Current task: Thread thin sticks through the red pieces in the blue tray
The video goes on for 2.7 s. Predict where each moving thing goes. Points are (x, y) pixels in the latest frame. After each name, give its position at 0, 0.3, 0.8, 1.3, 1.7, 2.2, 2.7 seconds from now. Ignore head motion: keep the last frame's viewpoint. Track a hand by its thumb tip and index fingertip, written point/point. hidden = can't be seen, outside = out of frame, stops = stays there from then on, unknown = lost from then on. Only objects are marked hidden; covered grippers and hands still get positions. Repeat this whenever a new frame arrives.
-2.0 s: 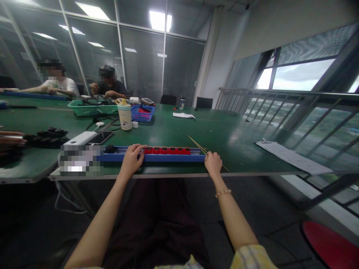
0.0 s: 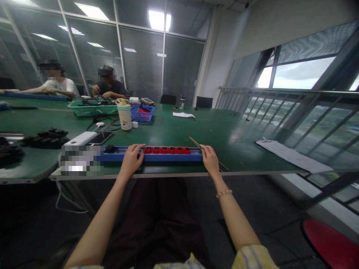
thin wooden stick: (175, 146) (180, 146) (200, 135) (195, 143) (197, 147) (204, 152) (205, 152)
right hand: (203, 151)/(200, 145) (207, 150)/(204, 149) (209, 151)/(208, 151) (209, 154)/(208, 155) (209, 155)/(209, 157) (215, 163)/(215, 162) (219, 162)/(218, 162)

